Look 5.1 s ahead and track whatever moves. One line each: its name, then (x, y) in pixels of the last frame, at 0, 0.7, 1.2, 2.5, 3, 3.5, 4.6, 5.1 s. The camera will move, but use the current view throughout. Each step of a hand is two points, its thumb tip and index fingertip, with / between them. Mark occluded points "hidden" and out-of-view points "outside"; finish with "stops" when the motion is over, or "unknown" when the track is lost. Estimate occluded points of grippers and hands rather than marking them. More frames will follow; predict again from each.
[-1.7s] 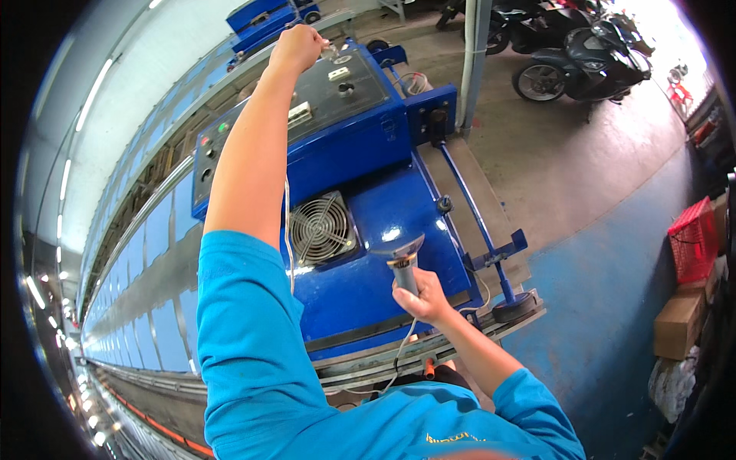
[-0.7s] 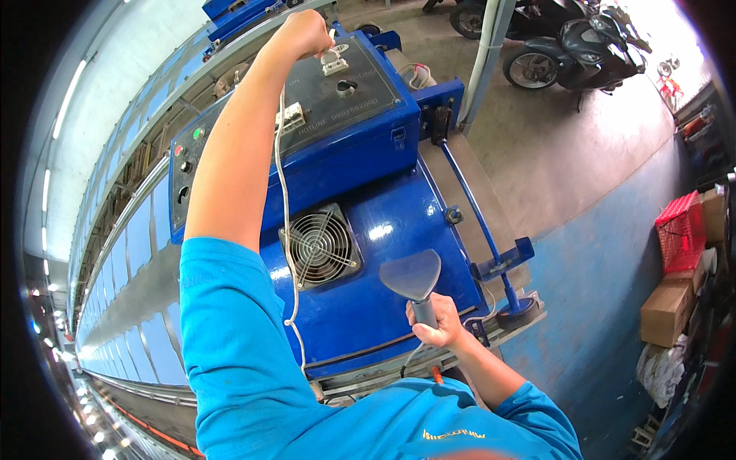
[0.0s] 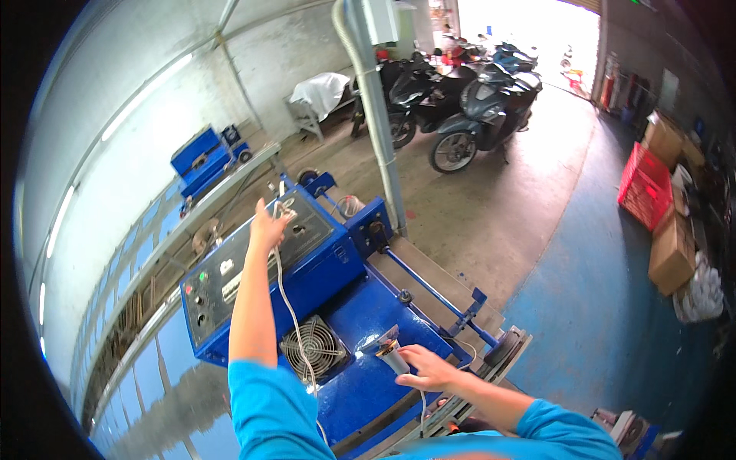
white power cord with plug: (294, 324) (315, 401) (318, 418) (331, 418) outside (342, 443) (336, 326) (356, 340)
left hand: (286, 218)/(263, 200) (332, 417)/(327, 421) (354, 437)/(347, 443) (356, 441)/(352, 443) outside outside (305, 371)/(296, 356) (312, 364)/(318, 360)
right hand: (396, 379)/(395, 359) (473, 170)/(470, 186) (438, 38)/(437, 54) unknown

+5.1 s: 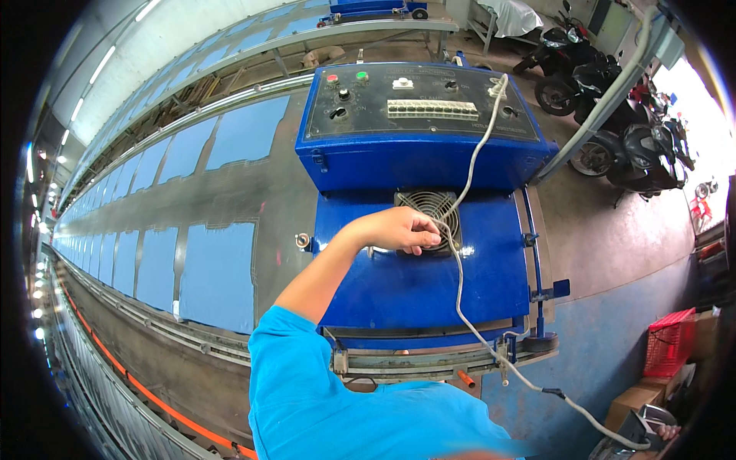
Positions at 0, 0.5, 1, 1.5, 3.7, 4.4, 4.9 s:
grey electric clothes iron: hidden hidden (626, 449) (617, 399) hidden hidden (568, 331)
white power cord with plug: (449, 236) (456, 264) (456, 264) (441, 313) (588, 310) (390, 383) (280, 436)
left hand: (438, 237)/(436, 235) (371, 81)/(361, 77) (459, 211)/(458, 220) (494, 374)/(501, 387) (547, 376)/(550, 371) (451, 442)/(462, 443) outside/(318, 456)

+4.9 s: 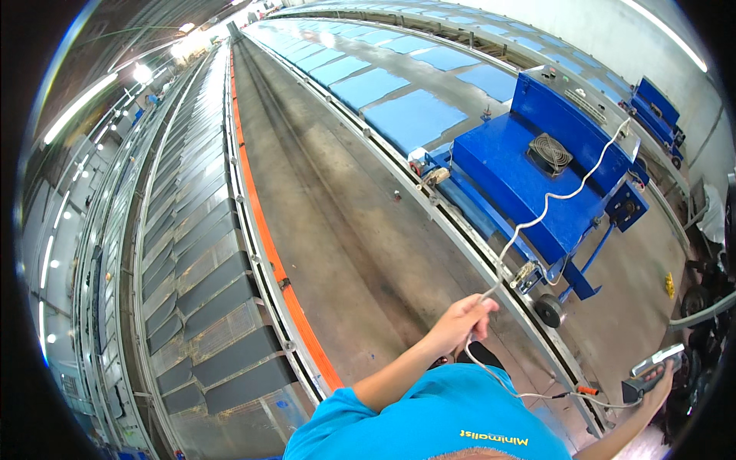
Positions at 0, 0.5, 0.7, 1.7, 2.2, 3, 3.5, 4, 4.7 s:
grey electric clothes iron: (652, 373) (621, 242) (599, 185) (539, 232) (540, 198) (489, 212) (535, 193) (477, 218) (479, 144)
white power cord with plug: (501, 262) (431, 174) (409, 123) (373, 93) (421, 77) (443, 76) (445, 101) (376, 96) (362, 78)
left hand: (488, 304)/(496, 310) (386, 222)/(398, 224) (361, 185)/(378, 176) (348, 130)/(357, 127) (376, 128)/(385, 128) (382, 104)/(391, 103) (405, 144)/(412, 145) (360, 127)/(367, 129) (346, 110)/(351, 114)
right hand: (673, 363)/(666, 367) (635, 227)/(635, 228) (615, 174)/(616, 175) (551, 224)/(564, 223) (546, 193)/(553, 190) (489, 213)/(492, 206) (538, 186)/(544, 181) (484, 214)/(489, 208) (482, 138)/(488, 134)

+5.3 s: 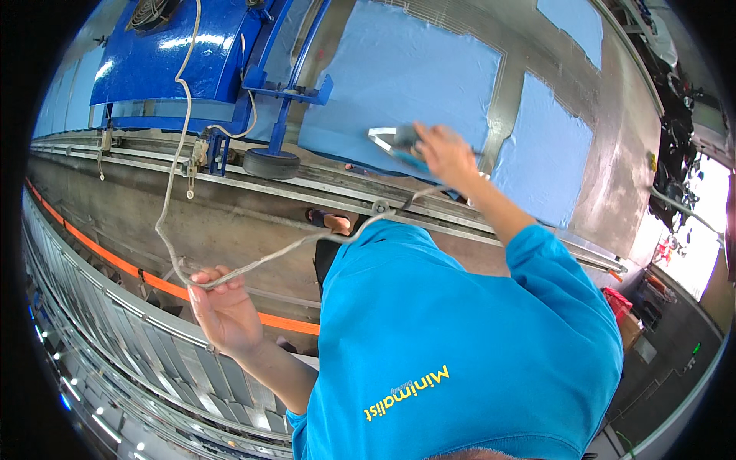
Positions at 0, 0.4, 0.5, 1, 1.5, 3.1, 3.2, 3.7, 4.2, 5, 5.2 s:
grey electric clothes iron: (408, 146) (418, 39) (405, 55) (329, 132) (288, 7) (153, 65) (153, 57) (147, 54) (126, 59) (98, 114) (90, 91)
white power cord with plug: (173, 253) (174, 269) (160, 267) (111, 258) (95, 236) (54, 202) (53, 201) (46, 199) (42, 181) stops
left hand: (194, 295)/(199, 278) (191, 302)/(201, 286) (177, 299)/(187, 285) (116, 274)/(124, 265) (98, 258)/(107, 245) (54, 214)/(59, 205) (54, 213)/(59, 205) (46, 210)/(49, 203) (42, 192)/(44, 184) stops
right hand: (419, 144)/(418, 123) (423, 26)/(431, 12) (411, 48)/(416, 32) (333, 124)/(339, 100) outside (150, 59)/(157, 43) (150, 52)/(157, 36) (144, 50)/(152, 36) (126, 51)/(129, 40) (96, 109)/(98, 97) (88, 87)/(90, 75)

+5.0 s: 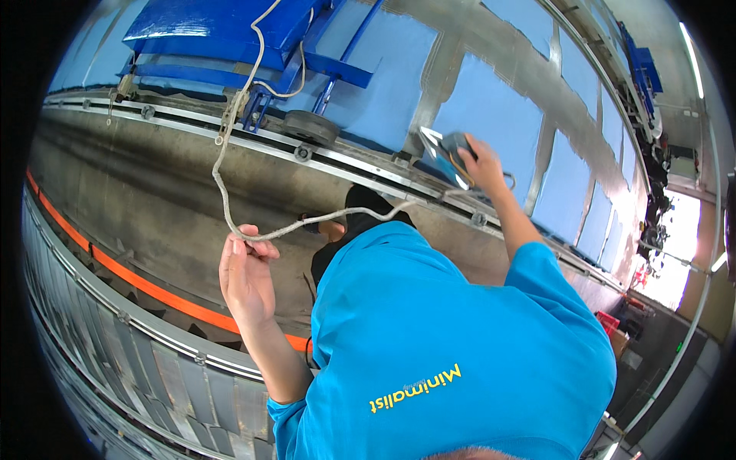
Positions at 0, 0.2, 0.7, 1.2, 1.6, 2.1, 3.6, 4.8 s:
grey electric clothes iron: (451, 156) (418, 97) (395, 42) (335, 69) (348, 30) (264, 69) (196, 20) (131, 38)
white power cord with plug: (229, 221) (207, 203) (150, 161) (129, 118) (105, 153) (72, 149) (51, 134) hidden
left hand: (231, 243)/(252, 228) (213, 230)/(230, 214) (157, 183)/(167, 171) (131, 135)/(143, 124) (106, 169)/(116, 160) (71, 159)/(79, 153) (50, 141)/(54, 136) unknown
right hand: (460, 151)/(464, 136) (429, 91)/(434, 75) (400, 35)/(407, 23) (346, 63)/(348, 49) (352, 19)/(361, 9) (269, 58)/(277, 44) (196, 12)/(207, 1) (132, 34)/(139, 25)

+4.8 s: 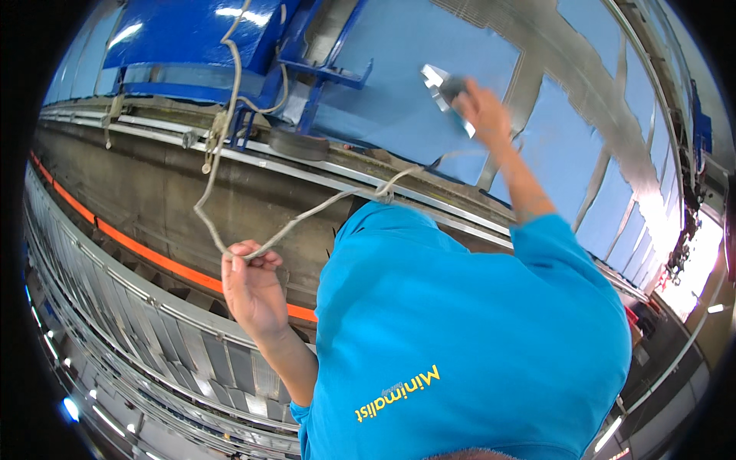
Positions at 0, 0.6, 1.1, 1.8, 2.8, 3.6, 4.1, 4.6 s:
grey electric clothes iron: (451, 98) (436, 23) (339, 137) (282, 8) (222, 26) (165, 10) (129, 77) (142, 12)
white power cord with plug: (216, 238) (183, 201) (123, 201) (95, 215) (62, 167) (57, 171) (50, 169) (45, 150)
left hand: (233, 264)/(243, 250) (196, 221)/(208, 206) (128, 213)/(136, 203) (98, 225)/(104, 213) (62, 176)/(67, 166) (58, 179)/(62, 170) (50, 176)/(53, 169) (44, 157)/(48, 151)
right hand: (461, 98)/(465, 82) (442, 12)/outside (355, 131)/(353, 109) outside (223, 21)/(232, 7) (158, 1)/outside (127, 72)/(133, 59) (139, 7)/outside

